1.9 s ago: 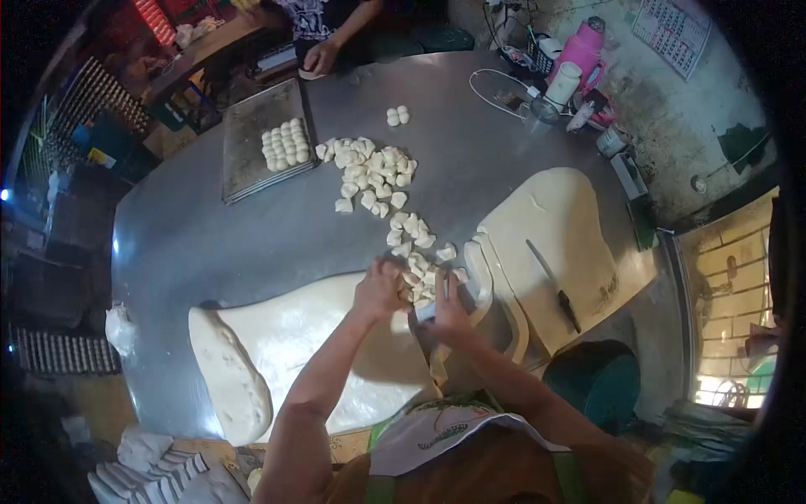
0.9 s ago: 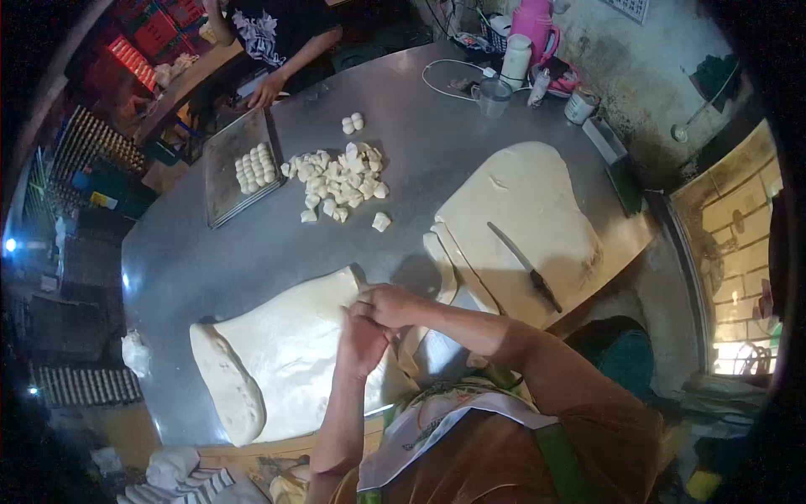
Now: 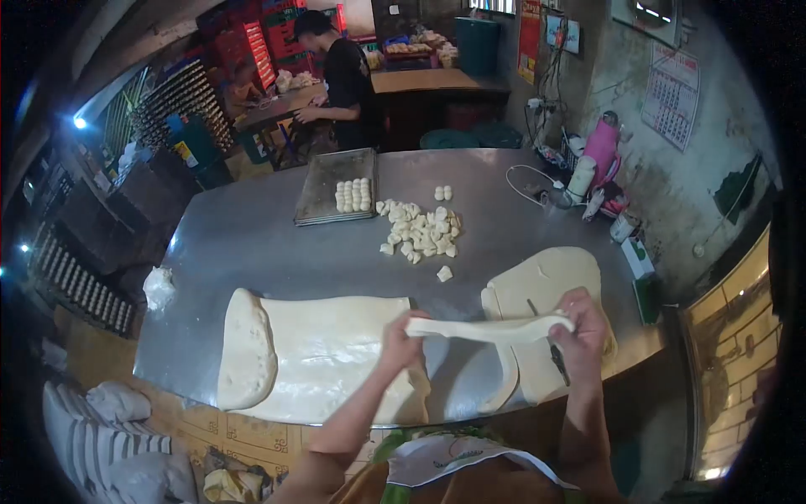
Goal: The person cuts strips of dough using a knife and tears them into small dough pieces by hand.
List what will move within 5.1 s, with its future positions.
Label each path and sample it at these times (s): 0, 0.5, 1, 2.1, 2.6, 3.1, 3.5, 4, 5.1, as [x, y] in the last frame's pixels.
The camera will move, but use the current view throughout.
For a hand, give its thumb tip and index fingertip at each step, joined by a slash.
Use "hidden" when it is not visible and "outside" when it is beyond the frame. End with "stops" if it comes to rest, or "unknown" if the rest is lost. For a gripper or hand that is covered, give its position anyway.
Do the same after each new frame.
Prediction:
long dough strip: [489, 330] [408, 357] [426, 349] [402, 349] [414, 346] [409, 345] [381, 337] [406, 343] [388, 334]
left hand: [427, 332]/[425, 319] [462, 382]/[462, 356] [457, 339]/[454, 317] [447, 377]/[465, 367] [458, 355]/[459, 345] [460, 373]/[468, 358] [435, 341]/[441, 326] [450, 342]/[457, 326] [427, 352]/[438, 333]
right hand: [547, 330]/[569, 326] [436, 362]/[446, 363] [474, 337]/[473, 326] [459, 351]/[468, 345] [453, 334]/[462, 329] [457, 330]/[464, 325] [425, 348]/[429, 328] [447, 351]/[451, 338] [452, 337]/[461, 326]

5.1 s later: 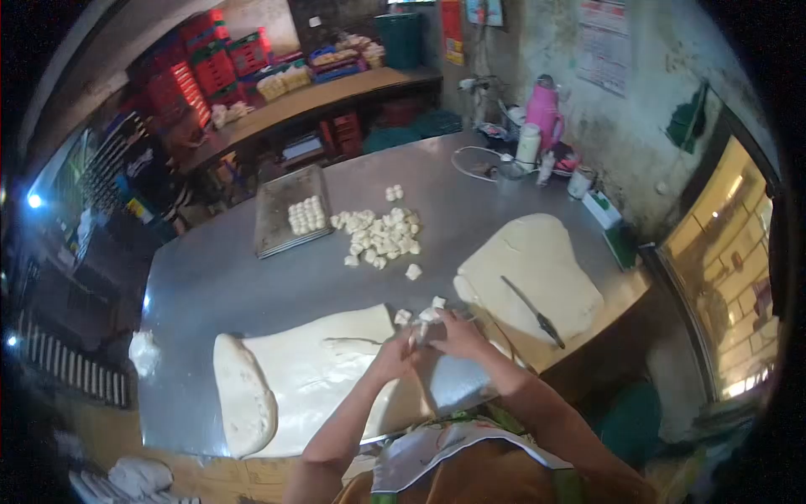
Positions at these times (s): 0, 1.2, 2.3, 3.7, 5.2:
long dough strip: [371, 345] [381, 348] [411, 350] [412, 358] [435, 326]
left hand: [415, 352]/[421, 332] [416, 357]/[423, 349] [428, 346]/[430, 331] [419, 371]/[422, 341] [436, 337]/[438, 316]
right hand: [436, 332]/[442, 319] [431, 333]/[438, 323] [425, 346]/[426, 329] [477, 176]/[489, 182] [435, 328]/[439, 310]

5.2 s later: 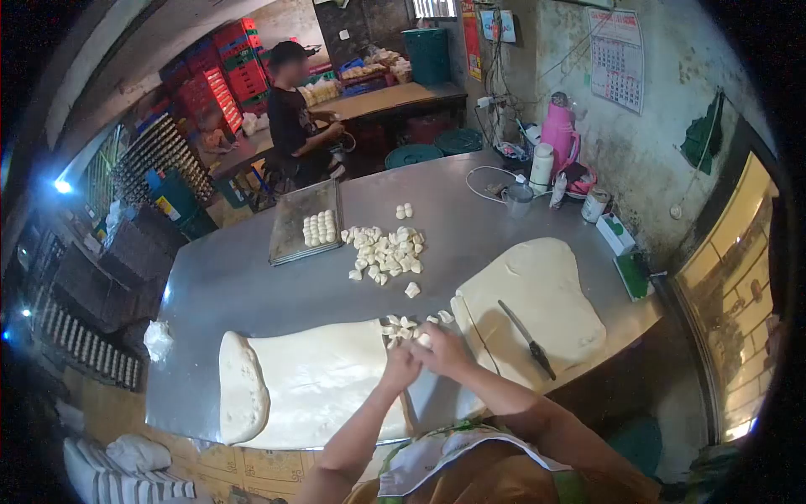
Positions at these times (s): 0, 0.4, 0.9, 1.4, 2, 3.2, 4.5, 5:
long dough strip: [416, 345] [412, 351] [415, 352] [430, 376] [422, 369] hidden hidden hidden
long dough strip: [476, 343] [476, 343] [476, 343] [476, 343] [476, 343] [476, 343] [475, 407] [416, 372]
bunch of small dough pieces: [408, 328] [408, 328] [408, 328] [408, 328] [408, 328] [407, 303] [445, 249] hidden
left hand: [417, 356]/[422, 336] [413, 351]/[416, 333] [415, 360]/[421, 342] [426, 368]/[433, 356] [422, 370]/[433, 354] [399, 321]/[400, 304] [488, 403]/[485, 384] [388, 379]/[387, 348]
right hand: [413, 347]/[421, 330] [412, 367]/[416, 354] [427, 346]/[435, 339] [431, 339]/[434, 333] [427, 343]/[435, 332] [418, 331]/[425, 291] [497, 396]/[519, 382] [473, 370]/[491, 374]

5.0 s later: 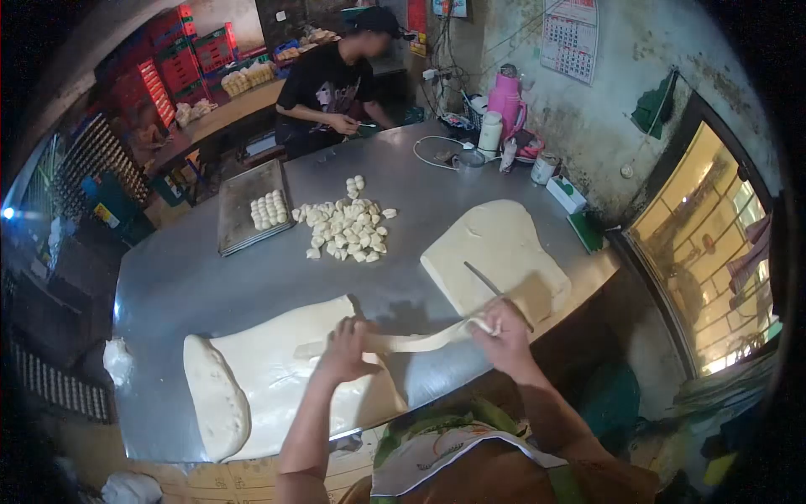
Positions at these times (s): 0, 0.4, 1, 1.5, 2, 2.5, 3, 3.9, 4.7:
long dough strip: [401, 343] [368, 358] [402, 338] [369, 355] [360, 356] [373, 352] [365, 354] [372, 352] [358, 357]
left hand: [377, 353]/[371, 320] [420, 375]/[419, 350] [443, 300]/[429, 287] [416, 333]/[414, 324] [401, 326]/[401, 304] [417, 336]/[415, 324] [409, 343]/[407, 332] [418, 340]/[416, 322] [403, 350]/[411, 343]
right hand: [471, 326]/[491, 326] [393, 358]/[407, 353] [434, 305]/[431, 291] [410, 333]/[410, 319] [400, 344]/[402, 326] [411, 339]/[413, 324] [402, 341]/[406, 328] [416, 335]/[413, 325] [405, 329]/[412, 316]

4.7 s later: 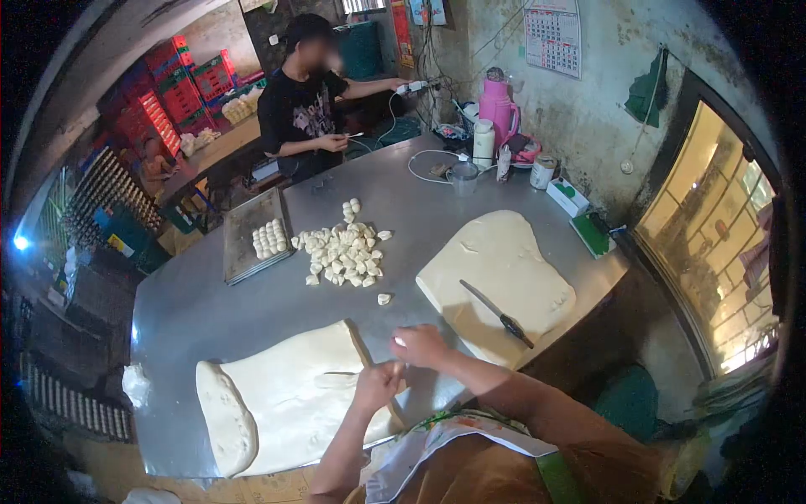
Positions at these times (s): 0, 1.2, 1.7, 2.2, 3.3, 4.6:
left hand: [393, 374]/[401, 368] [395, 359]/[395, 336] [382, 353]/[383, 337] [401, 356]/[392, 340] [390, 369]/[393, 348] [364, 373]/[364, 353]
right hand: [394, 354]/[402, 341] [383, 349]/[383, 333] [376, 368]/[378, 350] [397, 363]/[399, 348] [395, 343]/[402, 329] [374, 360]/[383, 345]

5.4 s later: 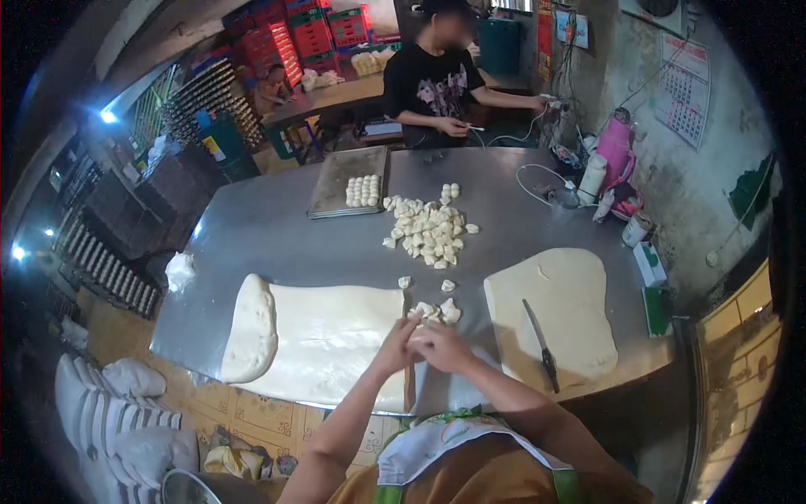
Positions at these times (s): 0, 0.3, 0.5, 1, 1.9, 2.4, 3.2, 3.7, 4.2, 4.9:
long dough strip: [411, 340] [431, 364] [422, 332] [426, 355] [412, 331] [411, 337] [432, 328] [454, 339] hidden hidden
left hand: [419, 337]/[420, 322] [432, 361]/[441, 347] [416, 338]/[422, 320] [421, 363]/[436, 345] [418, 328]/[422, 312] [413, 329]/[418, 317] [438, 335]/[443, 324] [457, 331]/[460, 315] [433, 330]/[440, 317] [415, 320]/[421, 304]
right hand: [411, 345]/[417, 333] [443, 337]/[454, 327] [427, 342]/[436, 327] [442, 335]/[451, 325] [409, 347]/[411, 333] [419, 330]/[429, 318] [432, 338]/[435, 326] [449, 350]/[448, 335] [442, 323]/[450, 310] [440, 343]/[464, 313]

